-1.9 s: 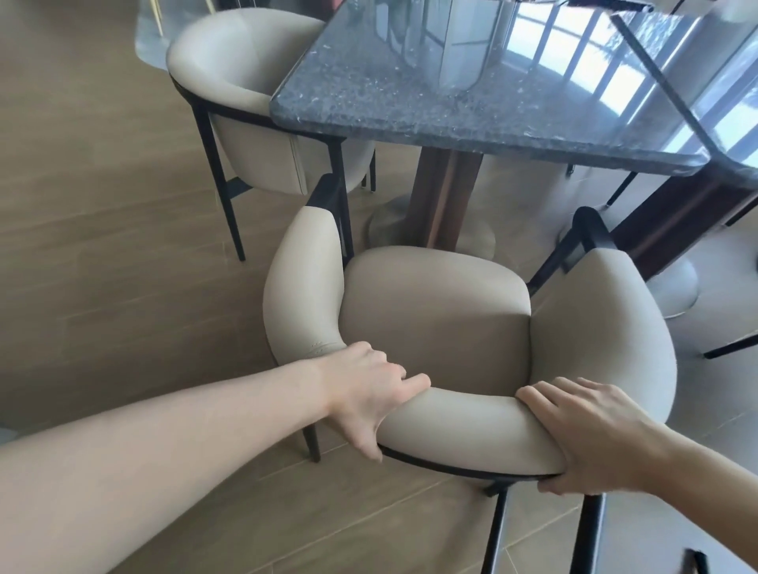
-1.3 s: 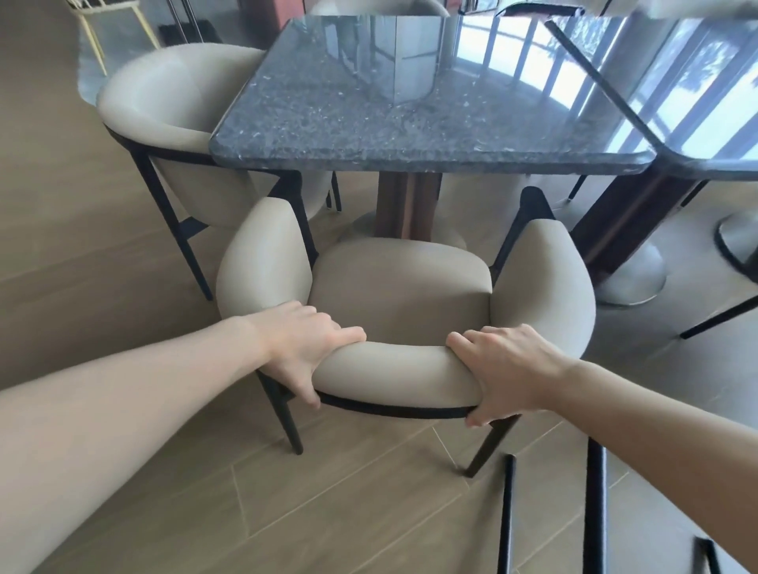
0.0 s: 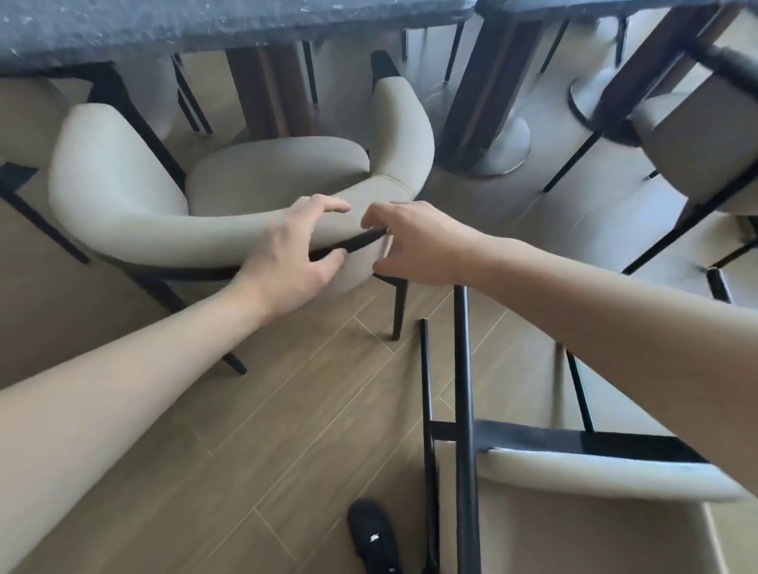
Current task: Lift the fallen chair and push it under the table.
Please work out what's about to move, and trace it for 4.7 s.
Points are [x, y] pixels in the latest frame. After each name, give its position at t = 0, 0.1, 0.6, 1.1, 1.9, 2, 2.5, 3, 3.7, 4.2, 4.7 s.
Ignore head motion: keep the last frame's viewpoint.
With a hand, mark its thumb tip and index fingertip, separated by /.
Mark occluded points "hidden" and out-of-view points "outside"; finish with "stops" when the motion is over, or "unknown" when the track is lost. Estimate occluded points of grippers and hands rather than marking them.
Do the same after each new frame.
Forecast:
beige armchair with black legs: [580, 497] [580, 497] [580, 497] [580, 497] [580, 497] [580, 497] [580, 497] [580, 497] [580, 497] [580, 497] [531, 554]
left hand: [340, 253]/[347, 210] [369, 304]/[381, 257] [445, 475]/[471, 430] outside/[666, 564] outside outside outside outside outside outside [498, 569]/[499, 572]
right hand: [378, 264]/[364, 223] [400, 296]/[386, 259] [463, 462]/[457, 433] outside/[638, 553] outside outside outside outside outside outside [533, 569]/outside

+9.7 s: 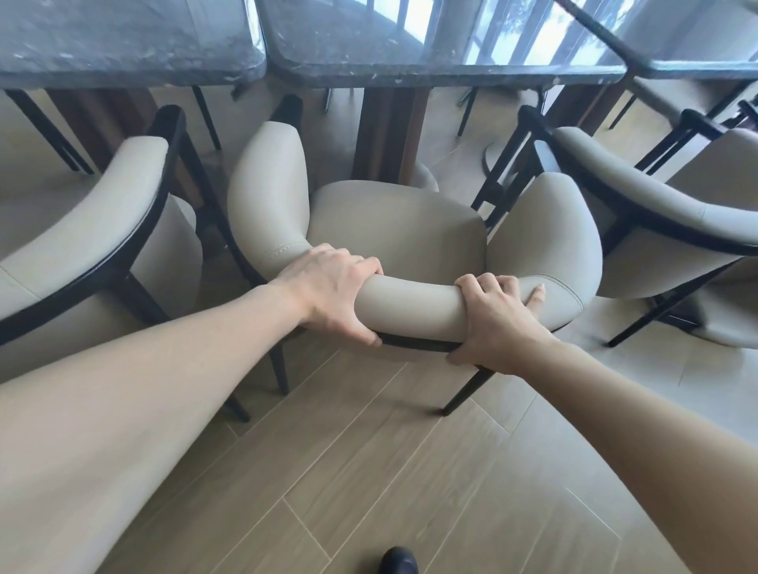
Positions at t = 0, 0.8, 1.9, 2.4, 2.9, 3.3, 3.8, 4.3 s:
beige armchair with black legs: [409, 249] [429, 234] [367, 227] [364, 201] [368, 218] [372, 226] [383, 224] [308, 260]
left hand: [380, 342]/[374, 283] [321, 308]/[347, 252] [299, 324]/[291, 267] [296, 290]/[286, 237] [309, 314]/[294, 258] [312, 322]/[295, 266] [320, 320]/[314, 270] [553, 215]/[591, 174]
right hand: [447, 360]/[458, 294] [464, 340]/[447, 278] [450, 321]/[427, 274] [436, 293]/[416, 245] [451, 310]/[428, 261] [453, 321]/[426, 267] [464, 292]/[442, 249] [632, 224]/[619, 180]

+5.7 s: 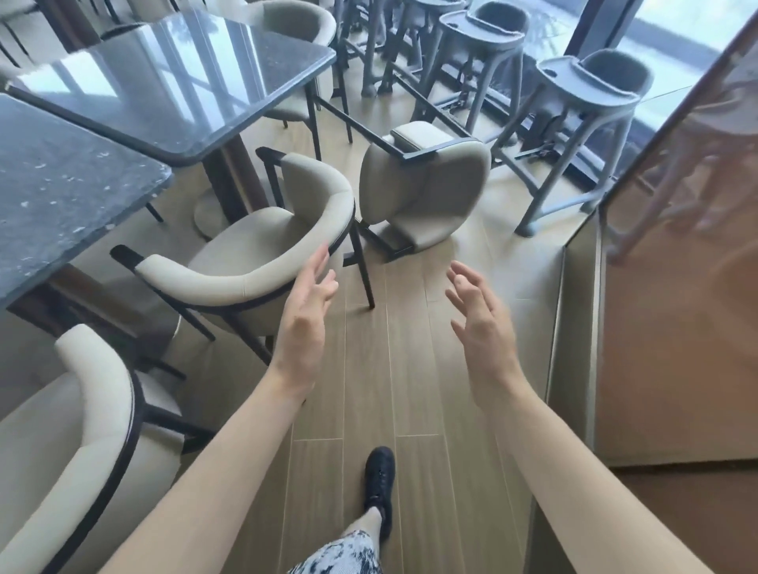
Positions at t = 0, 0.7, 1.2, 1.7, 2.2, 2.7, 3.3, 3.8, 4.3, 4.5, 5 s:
left hand: [329, 279]/[325, 241] [396, 135]/[402, 117] [473, 104]/[475, 89] [555, 68]/[559, 56] [573, 41]/[578, 33] [543, 4]/[542, 1] outside [479, 4]/[470, 2] [484, 54]/[471, 50] [483, 86]/[468, 77] [462, 148]/[451, 127]
right hand: [458, 279]/[445, 260] [487, 178]/[488, 161] [544, 142]/[543, 128] [610, 107]/[603, 99] [617, 82]/[612, 75] [584, 34]/[579, 27] [526, 22]/[520, 12] [504, 30]/[493, 25] [499, 68]/[483, 63] [492, 91]/[477, 84] [475, 141]/[460, 134]

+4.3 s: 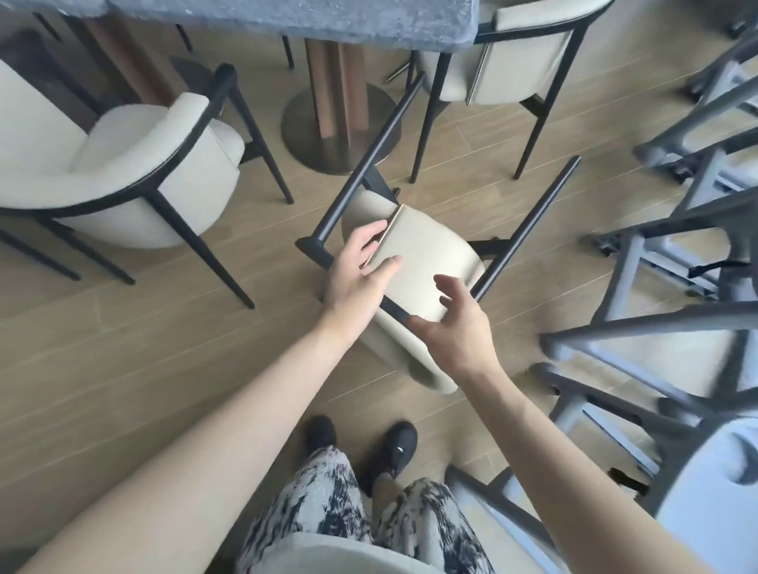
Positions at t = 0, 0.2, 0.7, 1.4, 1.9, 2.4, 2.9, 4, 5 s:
beige armchair with black legs: [415, 272] [415, 272] [415, 272] [412, 268] [403, 284] [366, 361] [399, 326] [415, 273] hidden
left hand: [398, 265]/[392, 230] [396, 302]/[404, 263] [375, 323]/[405, 288] [366, 309]/[388, 296] [352, 318]/[375, 311] unknown
right hand: [406, 317]/[434, 277] [397, 327]/[430, 290] [395, 341]/[411, 311] [405, 354]/[412, 330] [393, 361]/[398, 338] [362, 367]/[383, 327] [409, 268]/[411, 221] [455, 180]/[483, 116] unknown

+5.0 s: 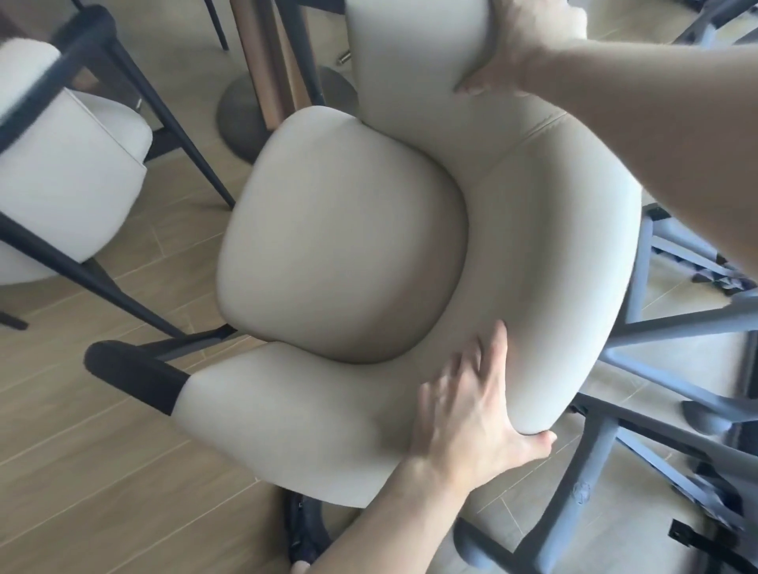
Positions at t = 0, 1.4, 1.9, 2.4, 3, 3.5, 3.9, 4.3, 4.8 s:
beige armchair with black legs: hidden hidden [405, 301] [328, 198] [290, 184] [271, 187] [263, 194] [255, 174] [258, 203]

